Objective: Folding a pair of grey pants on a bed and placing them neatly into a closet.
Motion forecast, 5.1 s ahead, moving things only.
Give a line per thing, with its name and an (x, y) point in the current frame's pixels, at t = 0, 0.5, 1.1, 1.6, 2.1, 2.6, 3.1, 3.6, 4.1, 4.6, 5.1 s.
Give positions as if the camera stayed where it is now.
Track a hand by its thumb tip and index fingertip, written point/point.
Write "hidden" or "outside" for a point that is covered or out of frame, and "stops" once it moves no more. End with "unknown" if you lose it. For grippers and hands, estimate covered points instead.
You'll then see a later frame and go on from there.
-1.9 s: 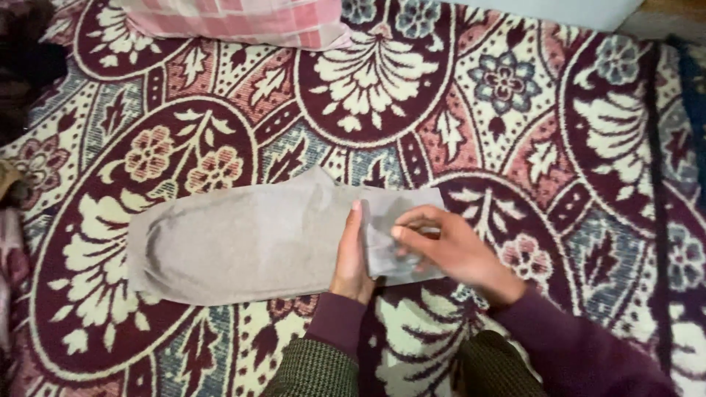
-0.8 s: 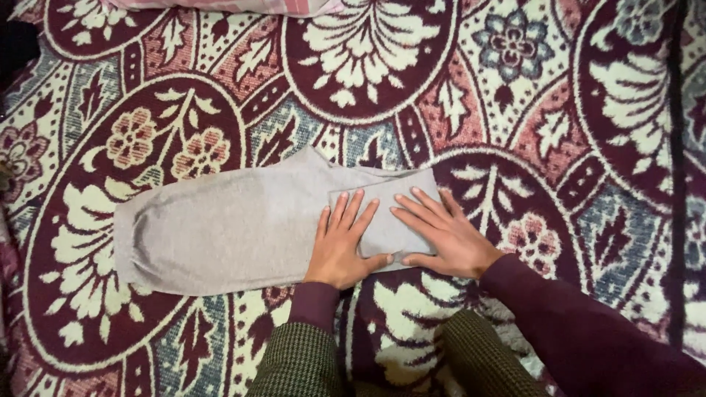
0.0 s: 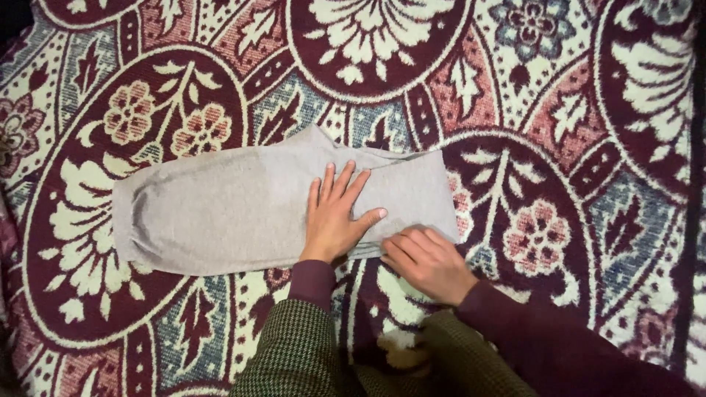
grey pants: (285, 206) (289, 204) (293, 205) (307, 206) (301, 211) (297, 214) (298, 212) (292, 214) (343, 197) (337, 195) (338, 205)
left hand: (386, 215)/(368, 173) (372, 209)/(355, 172) (337, 191)/(324, 166) (298, 213)/(292, 181) (232, 210)/(221, 183) (282, 205)/(269, 176) (283, 202)/(269, 171) (319, 212)/(308, 180) (315, 200)/(305, 180) (337, 138)/(330, 119) (344, 172)/(349, 164)
right hand: (386, 254)/(389, 245) (383, 251)/(380, 241) (401, 202)/(403, 169) (306, 219)/(300, 171) (302, 224)/(300, 165) (317, 207)/(306, 183) (301, 195)/(291, 161) (442, 189)/(461, 174) (464, 174)/(475, 184) (373, 210)/(387, 168) (397, 201)/(408, 196)

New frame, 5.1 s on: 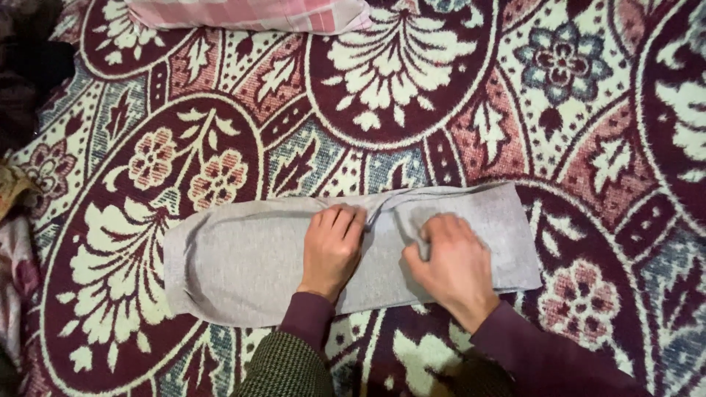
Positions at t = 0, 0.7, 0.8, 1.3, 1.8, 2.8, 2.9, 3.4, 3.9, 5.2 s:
grey pants: (353, 256) (343, 258) (343, 257) (323, 254) (288, 256) (286, 265) (289, 264) (282, 263) (284, 265) (461, 212)
left hand: (360, 221)/(365, 212) (366, 243)/(376, 224) (365, 243)/(376, 224) (362, 247)/(370, 223) (279, 248)/(285, 240) (326, 251)/(308, 219) (327, 252)/(309, 220) (327, 254)/(308, 220) (324, 254)/(305, 220) (396, 256)/(398, 222)
right hand: (416, 252)/(428, 247) (452, 237)/(489, 211) (490, 229)/(539, 204) (395, 213)/(409, 211) (281, 244)/(291, 235) (355, 231)/(355, 195) (363, 227)/(371, 196) (344, 272)/(339, 230) (367, 262)/(402, 218) (527, 186)/(545, 169)

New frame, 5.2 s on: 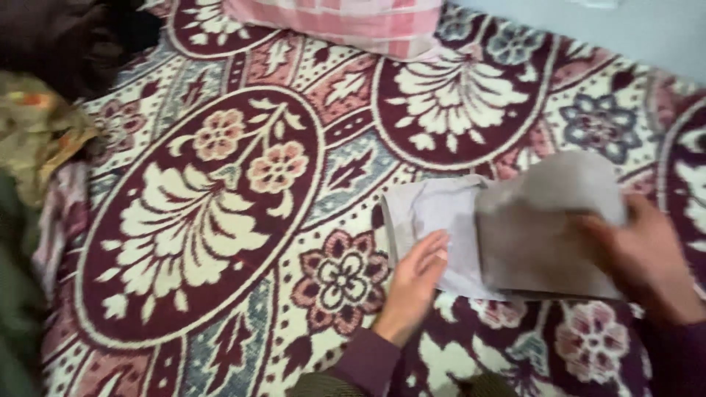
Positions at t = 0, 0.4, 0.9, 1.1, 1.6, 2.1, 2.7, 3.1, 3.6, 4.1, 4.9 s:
grey pants: (505, 232) (419, 225) (419, 231) (425, 234) (423, 230) (417, 236) (420, 235) (423, 235) (390, 175) (394, 238) (400, 247)
left hand: (441, 259)/(443, 231) (392, 230)/(377, 221) (412, 253)/(410, 221) (411, 251)/(408, 219) (411, 252)/(408, 218) (411, 243)/(409, 211) (407, 257)/(402, 225) (396, 245)/(384, 214) (333, 201)/(353, 183) (397, 247)/(383, 217) (349, 251)/(337, 249)
right hand: (570, 219)/(585, 208) (411, 242)/(413, 227) (434, 241)/(424, 210) (466, 185)/(467, 164) (419, 220)/(407, 197) (438, 221)/(442, 189) (435, 229)/(439, 192) (466, 228)/(482, 217) (409, 232)/(403, 195) (411, 276)/(407, 244) (428, 227)/(426, 208)

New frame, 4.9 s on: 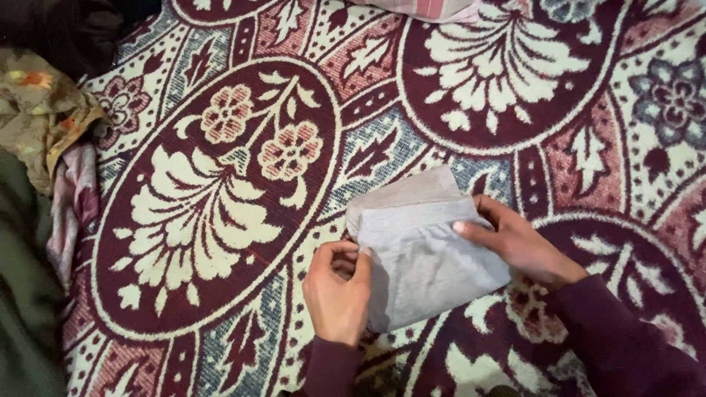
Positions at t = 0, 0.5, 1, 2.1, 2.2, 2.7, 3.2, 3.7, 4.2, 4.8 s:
grey pants: (425, 248) (440, 272) (422, 246) (415, 241) (419, 242) (414, 239) (408, 248) (412, 242) (447, 254) hidden
left hand: (366, 252)/(353, 247) (428, 376)/(454, 330) (382, 237)/(370, 227) (415, 237)/(402, 203) (415, 238)/(402, 203) (414, 242)/(403, 203) (364, 233)/(339, 203) (392, 249)/(344, 227) (418, 259)/(398, 240) unknown
right hand: (458, 226)/(456, 202) (569, 319)/(512, 314) (453, 213)/(449, 202) (439, 195)/(448, 204) (440, 187)/(450, 203) (426, 244)/(421, 210) (435, 234)/(437, 192) (461, 231)/(468, 204) (472, 225)/(473, 217) unknown

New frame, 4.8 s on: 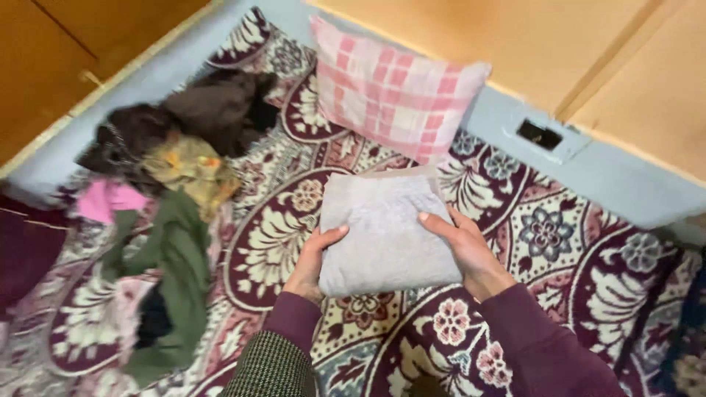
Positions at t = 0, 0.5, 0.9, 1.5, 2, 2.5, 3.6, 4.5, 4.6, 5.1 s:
grey pants: (388, 233) outside hidden hidden hidden hidden hidden hidden hidden hidden
left hand: (354, 227)/(346, 209) outside unknown
right hand: (410, 214)/(419, 203) outside unknown

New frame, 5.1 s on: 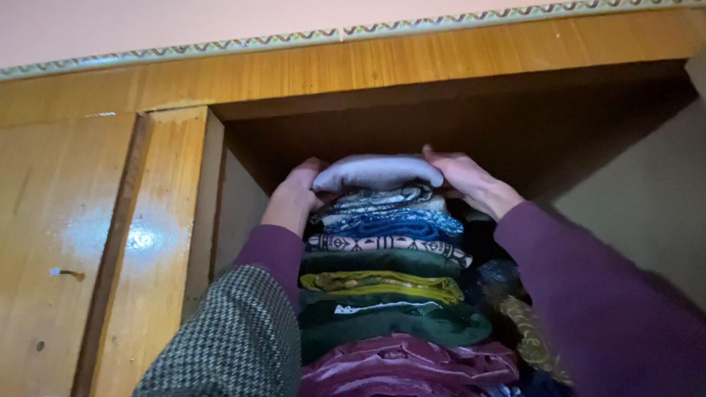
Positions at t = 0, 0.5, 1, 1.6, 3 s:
grey pants: (378, 172) (380, 170) (393, 172) (386, 196) (387, 217)
left hand: (334, 165)/(336, 169) (331, 176)/(334, 172) (337, 165)/(340, 164) (337, 186)/(337, 191) (379, 204)/(372, 215)
right hand: (420, 150)/(418, 161) (403, 190)/(400, 187) (402, 220)/(399, 217) (415, 241)/(398, 214) (399, 214)/(403, 223)

